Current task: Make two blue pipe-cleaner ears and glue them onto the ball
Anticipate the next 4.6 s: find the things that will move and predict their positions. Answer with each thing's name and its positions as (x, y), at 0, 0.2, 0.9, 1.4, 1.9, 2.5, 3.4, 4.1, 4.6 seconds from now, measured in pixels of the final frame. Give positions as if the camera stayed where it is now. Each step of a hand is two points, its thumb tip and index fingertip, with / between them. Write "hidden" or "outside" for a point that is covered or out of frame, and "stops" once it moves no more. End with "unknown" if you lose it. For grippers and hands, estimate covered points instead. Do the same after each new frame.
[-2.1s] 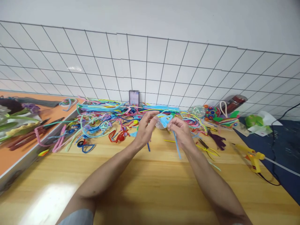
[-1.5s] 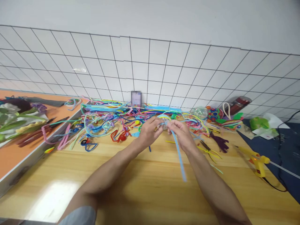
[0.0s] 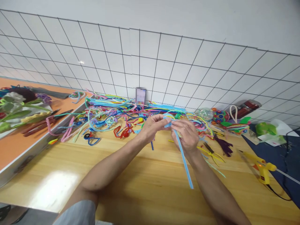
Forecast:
left hand: (173, 119)/(169, 121) (174, 120)/(167, 122) (172, 117)/(169, 124) (172, 120)/(168, 124) (173, 129)/(177, 121) (177, 128)/(173, 130) (173, 121)/(170, 123) (171, 117)/(169, 120) (174, 119)/(173, 122)
right hand: (172, 129)/(167, 127) (171, 128)/(166, 127) (170, 124)/(173, 130) (170, 125)/(171, 130) (174, 125)/(175, 129) (177, 123)/(176, 120) (170, 129)/(167, 126) (171, 128)/(166, 125) (172, 123)/(171, 125)

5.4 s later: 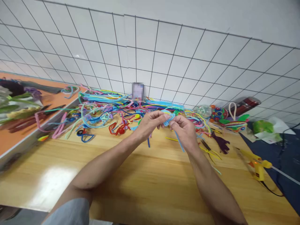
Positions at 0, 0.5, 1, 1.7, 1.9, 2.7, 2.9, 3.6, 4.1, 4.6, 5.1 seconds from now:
light blue pipe-cleaner ear: (169, 119) (172, 129) (165, 117) (167, 118) (167, 120) (166, 118) (167, 119) (170, 126) (167, 120) (167, 123) (167, 125)
left hand: (172, 114)/(167, 120) (172, 116)/(172, 121) (164, 120)/(168, 112) (170, 123)/(166, 123) (173, 126)/(168, 124) (169, 118)/(164, 119) (172, 121)/(167, 123) (175, 130)/(170, 132) (171, 121)/(167, 122) (170, 118)/(166, 122) (172, 120)/(167, 124)
right hand: (169, 121)/(172, 125) (174, 128)/(178, 133) (166, 122)/(170, 127) (169, 121)/(170, 117) (169, 122)/(169, 118) (169, 121)/(170, 123) (169, 122)/(171, 126) (172, 122)/(171, 123) (170, 124)/(167, 122) (172, 123)/(168, 122) (172, 123)/(170, 123)

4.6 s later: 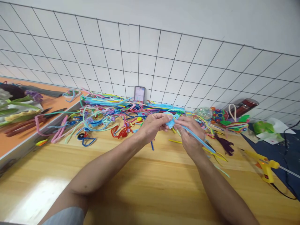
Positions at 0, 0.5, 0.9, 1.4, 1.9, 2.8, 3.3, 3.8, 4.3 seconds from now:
light blue pipe-cleaner ear: (172, 122) (172, 125) (173, 123) (172, 127) (175, 130) (170, 121) (170, 123) stops
left hand: (176, 116)/(171, 122) (178, 119)/(172, 124) (179, 125)/(174, 127) (177, 126)/(174, 127) (175, 131)/(173, 135) (173, 117)/(170, 119) (176, 116)/(171, 122) (174, 115)/(171, 121) (174, 117)/(176, 123)
right hand: (177, 123)/(173, 122) (177, 123)/(175, 122) (176, 123)/(176, 124) (175, 124)/(171, 119) (175, 122)/(179, 126) (176, 124)/(173, 123) (177, 125)/(175, 123) (176, 125)/(174, 125) (177, 122)/(177, 123)

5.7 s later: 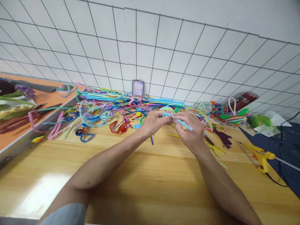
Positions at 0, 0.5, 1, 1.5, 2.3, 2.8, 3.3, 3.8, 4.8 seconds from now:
left hand: (174, 118)/(172, 122) (178, 111)/(173, 118) (174, 111)/(171, 116) (172, 108)/(174, 114) (173, 119)/(173, 122) (174, 123)/(170, 127) (172, 120)/(168, 124) (172, 110)/(170, 112) (172, 109)/(172, 117)

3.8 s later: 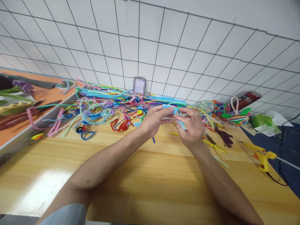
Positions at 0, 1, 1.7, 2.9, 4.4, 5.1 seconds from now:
light blue pipe-cleaner ear: (171, 110) (173, 116) (173, 117) (170, 110) (174, 118) (172, 118)
left hand: (176, 108)/(174, 110) (176, 107)/(175, 115) (179, 121)/(176, 123) (176, 109)/(175, 112) (184, 121)/(180, 123) (177, 122)/(174, 126)
right hand: (176, 120)/(172, 117) (178, 117)/(177, 116) (179, 117)/(180, 119) (177, 119)/(173, 118) (179, 119)/(184, 114) (183, 118)/(180, 114)

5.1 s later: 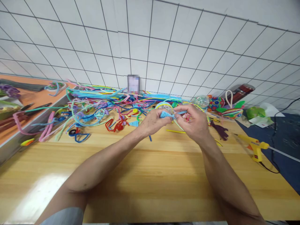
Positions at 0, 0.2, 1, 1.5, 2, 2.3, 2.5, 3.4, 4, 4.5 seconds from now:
light blue pipe-cleaner ear: (166, 115) (163, 111) (163, 109) (164, 112) (168, 116) (171, 117) (171, 117) (174, 116) (173, 114) (172, 117)
left hand: (171, 118)/(169, 123) (168, 113)/(167, 118) (171, 106)/(167, 115) (173, 108)/(166, 116) (173, 108)/(170, 114) (178, 111)/(173, 114) (178, 112)/(173, 115) (177, 111)/(172, 113) (178, 111)/(172, 112) (180, 115)/(171, 114)
right hand: (177, 114)/(174, 111) (173, 115)/(168, 112) (176, 115)/(169, 113) (176, 115)/(168, 115) (175, 112)/(174, 111) (176, 111)/(176, 107) (176, 111)/(176, 109) (180, 109)/(185, 106) (177, 112)/(175, 110) (177, 114)/(174, 114)

